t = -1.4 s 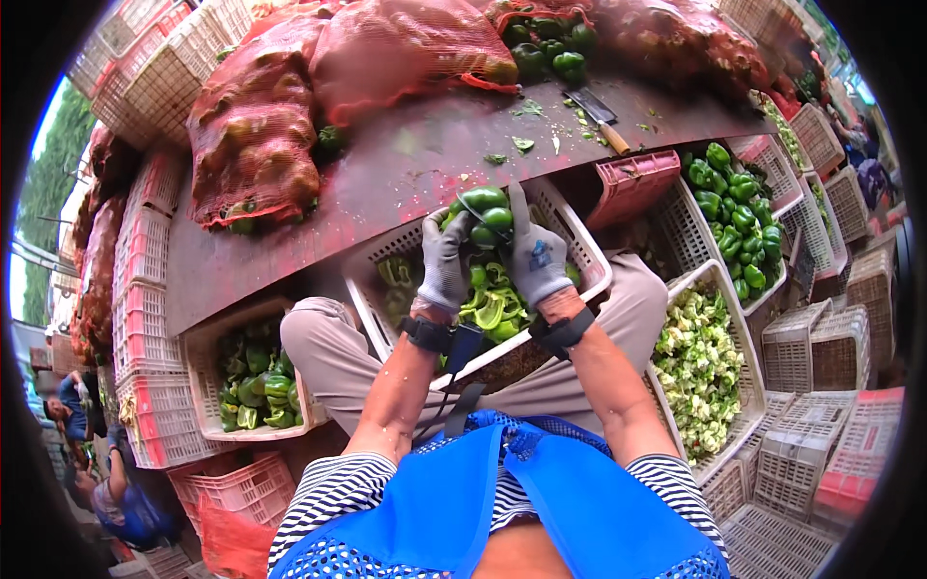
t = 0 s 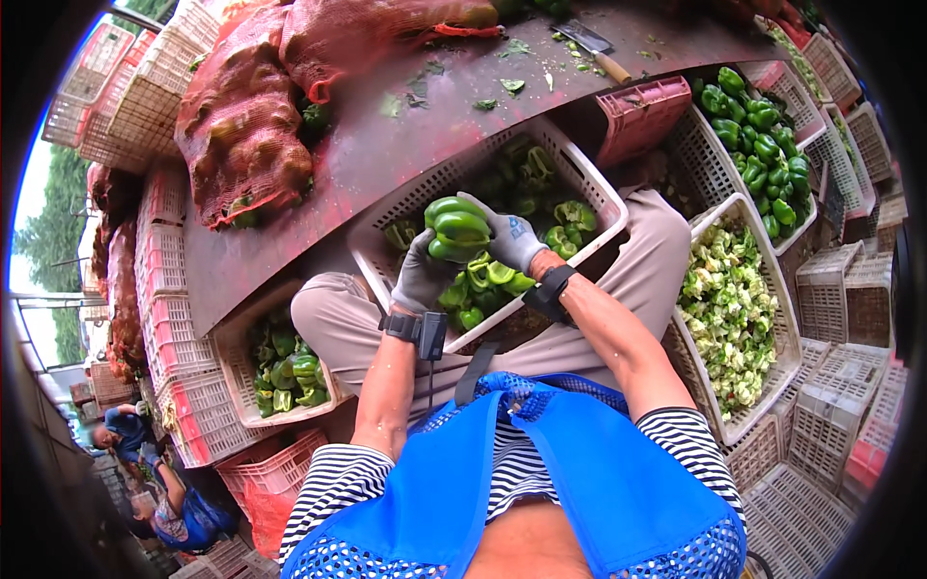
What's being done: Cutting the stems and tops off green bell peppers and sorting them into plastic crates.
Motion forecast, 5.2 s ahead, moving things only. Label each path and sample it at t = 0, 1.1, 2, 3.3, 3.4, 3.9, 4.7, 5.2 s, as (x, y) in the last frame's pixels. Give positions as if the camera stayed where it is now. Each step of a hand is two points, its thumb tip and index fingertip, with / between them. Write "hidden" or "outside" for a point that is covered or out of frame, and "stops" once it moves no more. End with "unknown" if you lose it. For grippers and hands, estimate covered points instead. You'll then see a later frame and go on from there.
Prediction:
curved knife: hidden (462, 225) (491, 213) (546, 148) (614, 133) (596, 239) (742, 199) (760, 226)
green bell pepper: (458, 229) (480, 250) (496, 259) (489, 231) (463, 232) (478, 231) (187, 343) hidden
pale pepper core: hidden hidden (506, 246) (528, 183) (583, 160) hidden hidden hidden
left hand: (429, 231)/(455, 221) (501, 267)/(478, 213) (485, 254)/(496, 231) (476, 231)/(499, 211) (444, 234)/(470, 205) (476, 248)/(464, 194) (196, 332)/(165, 342) (286, 268)/(275, 257)
right hand: (481, 236)/(464, 197) (488, 254)/(482, 201) (501, 253)/(498, 195) (530, 175)/(533, 173) (582, 153)/(583, 149) (578, 234)/(579, 192) (738, 212)/(747, 199) (748, 243)/(756, 244)

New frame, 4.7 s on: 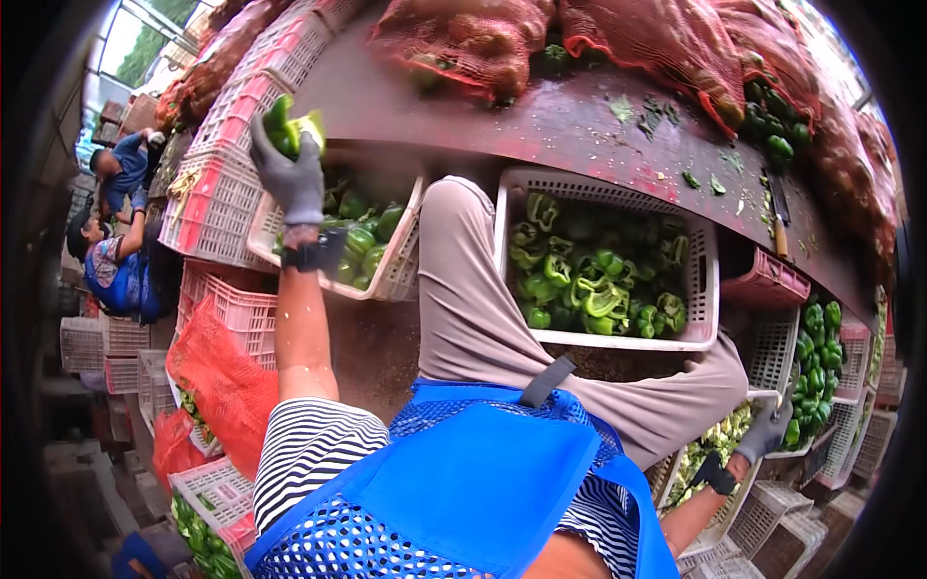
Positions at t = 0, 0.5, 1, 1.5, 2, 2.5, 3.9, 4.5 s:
curved knife: (784, 394) (776, 422) (752, 350) (717, 325) (691, 292) (705, 247) (683, 267) (720, 246)
green bell pepper: hidden hidden hidden (608, 206) (634, 238) hidden hidden hidden
left hand: (310, 127)/(267, 110) (442, 149)/(436, 131) (578, 237)/(580, 225) (595, 192)/(606, 190) (627, 240)/(633, 209) (631, 210)/(635, 202) (707, 140)/(724, 117) (705, 125)/(704, 128)
right hand: (775, 400)/(786, 397) (761, 426)/(764, 431) (742, 361)/(749, 359) (719, 321)/(725, 315) (690, 311)/(696, 306) (701, 267)/(706, 267) (694, 284)/(703, 270) (714, 262)/(724, 256)

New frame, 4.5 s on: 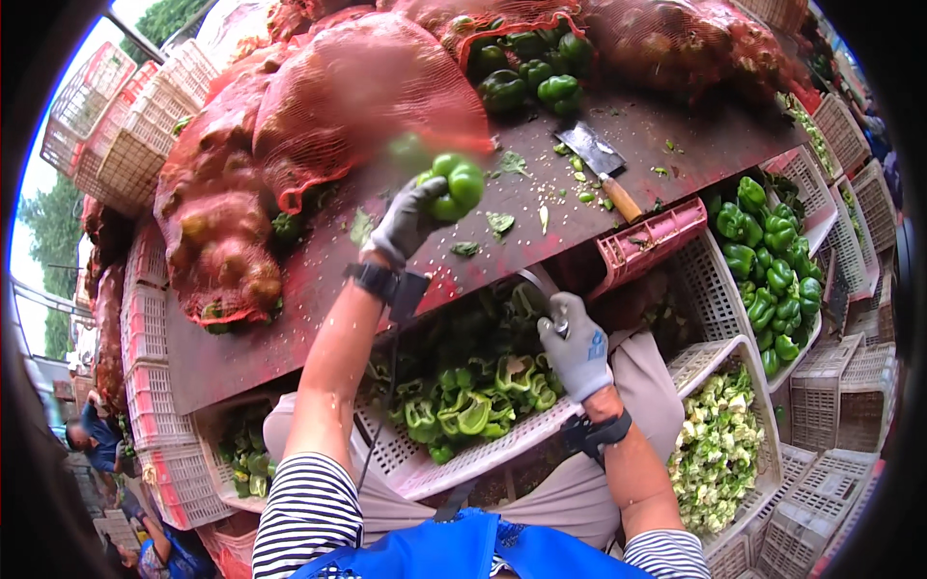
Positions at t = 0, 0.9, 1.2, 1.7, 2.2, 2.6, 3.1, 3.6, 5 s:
curved knife: (543, 297) (466, 377) (447, 385) (469, 370) (487, 358) (499, 350) (432, 385) (452, 377) (760, 415)
green bell pepper: (453, 187) (453, 372) (436, 388) (440, 397) (447, 385) (451, 411) (445, 409) (447, 405) hidden
left hand: (437, 177)/(449, 171) (433, 377)/(451, 355) (421, 393)/(439, 371) (413, 400)/(440, 393) (437, 419)/(450, 393) (445, 422)/(452, 393) (467, 440)/(441, 369) (452, 423)/(450, 397) (439, 292)/(431, 270)
right hand: (546, 322)/(557, 302) (503, 374)/(491, 337) (482, 377)/(467, 340) (479, 374)/(454, 349) (471, 381)/(466, 345) (514, 379)/(519, 364) (463, 411)/(460, 387) (451, 425)/(456, 398) (741, 425)/(760, 409)

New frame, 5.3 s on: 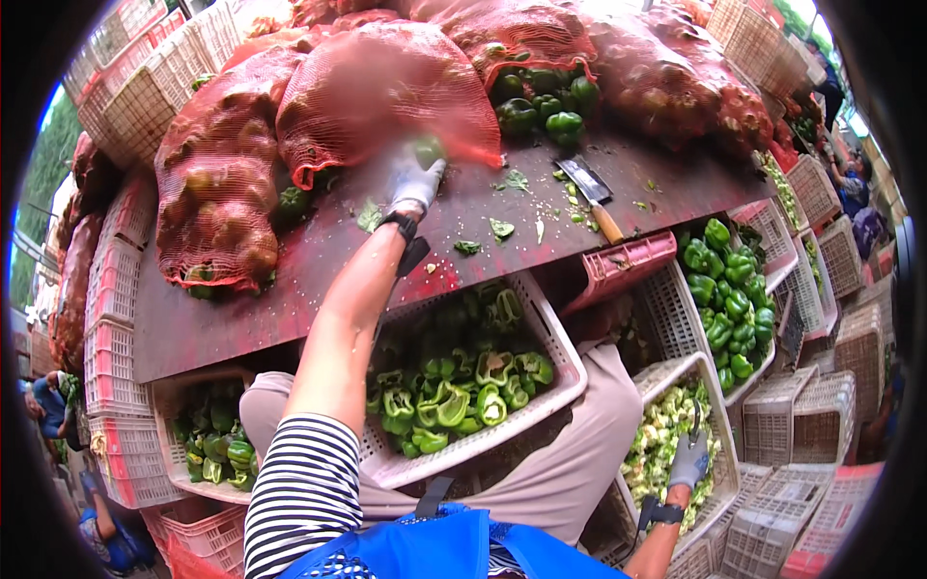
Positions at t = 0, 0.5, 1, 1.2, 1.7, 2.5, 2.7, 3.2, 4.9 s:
curved knife: (695, 418) (697, 357) (454, 361) (336, 377) (214, 437) (201, 446) (199, 447) (201, 447) hidden
green bell pepper: (426, 151) (415, 181) (388, 322) (306, 361) (201, 436) (204, 470) (213, 479) (207, 481) hidden
left hand: (445, 161)/(412, 146) (400, 165)/(421, 157) (355, 329)/(387, 302) (273, 367)/(293, 342) (187, 449)/(192, 423) (202, 487)/(204, 469) (209, 494)/(211, 477) (222, 490)/(187, 481) (198, 442)/(198, 429)
right hand: (685, 437)/(695, 433) (691, 374)/(707, 358) (464, 362)/(470, 317) (379, 379)/(348, 342) (234, 422)/(192, 402) (207, 440)/(177, 436) (218, 449)/(193, 438) (205, 469)/(218, 455) (701, 450)/(753, 435)

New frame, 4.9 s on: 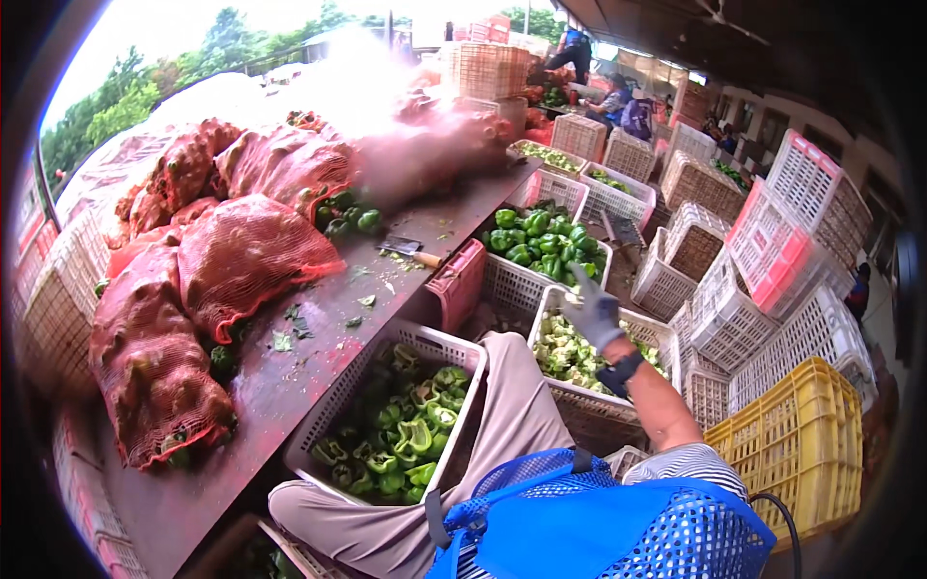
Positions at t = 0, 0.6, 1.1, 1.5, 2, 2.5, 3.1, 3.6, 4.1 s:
curved knife: hidden hidden (568, 296) (529, 277) (481, 255) (436, 250) (448, 272) (421, 282) (384, 336)
green bell pepper: hidden hidden hidden hidden hidden hidden (336, 229) (354, 275) (373, 332)
left hand: (248, 573)/(241, 569) (260, 492)/(230, 488) (391, 471)/(399, 465) (406, 420)/(405, 414) (421, 395)/(420, 388) (389, 315)/(383, 308) (338, 227)/(327, 228) (335, 273)/(347, 272) (349, 337)/(369, 328)
right hand: (563, 299)/(576, 261) (581, 326)/(587, 322) (564, 302)/(568, 296) (553, 267)/(553, 280) (470, 258)/(471, 261) (431, 279)/(434, 278) (444, 297)/(444, 296) (433, 298)/(436, 289) (413, 339)/(399, 317)

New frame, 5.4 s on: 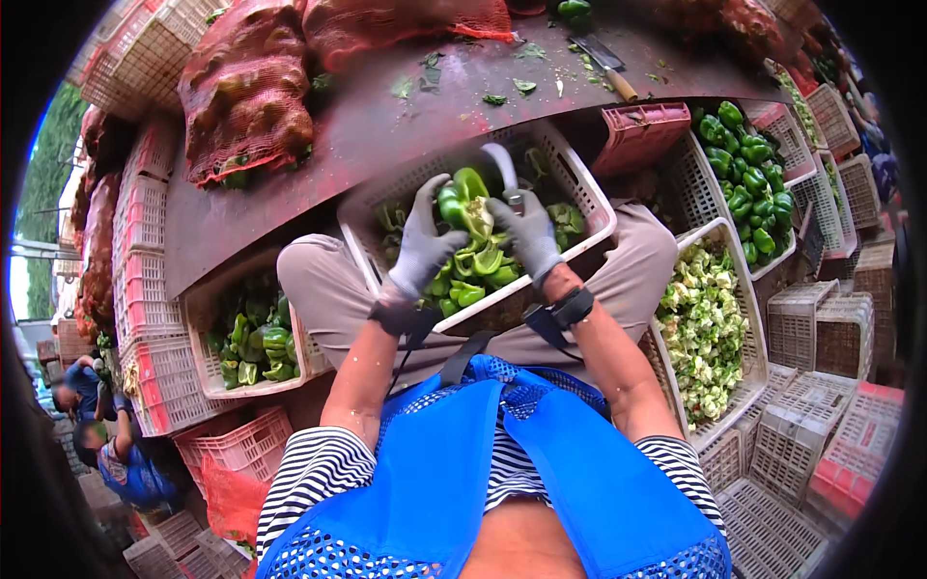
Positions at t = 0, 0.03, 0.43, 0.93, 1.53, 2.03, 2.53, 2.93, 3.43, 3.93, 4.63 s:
curved knife: (504, 169) (497, 173) (488, 165) (502, 168) (559, 223) (732, 280) (549, 146) (533, 147) (511, 149) (509, 173) (492, 181)
green bell pepper: hidden hidden hidden hidden hidden hidden hidden hidden (485, 182) (481, 218) (460, 205)
green bell pepper: (465, 203) (468, 203) (475, 212) (472, 213) (502, 229) (457, 189) (470, 163) (403, 186) (346, 219) (428, 254) (424, 235)
pale pepper core: (479, 217) (480, 217) (487, 215) (495, 212) (576, 275) hidden hidden hidden hidden hidden hidden
left hand: (460, 233)/(447, 180) (466, 238)/(451, 180) (481, 232)/(466, 186) (465, 219)/(464, 188) (488, 231)/(505, 216) (453, 190)/(446, 163) (462, 158)/(467, 146) (384, 184)/(409, 176) (340, 219)/(371, 193) (415, 238)/(443, 224) (414, 225)/(424, 211)
right hand: (489, 201)/(503, 199) (482, 206)/(497, 201) (475, 216)/(501, 159) (486, 214)/(504, 169) (578, 282)/(563, 228) (720, 298)/(736, 294) (562, 166)/(562, 157) (539, 199)/(539, 199) (510, 182)/(511, 189) (508, 221)/(500, 223) (487, 209)/(495, 205)

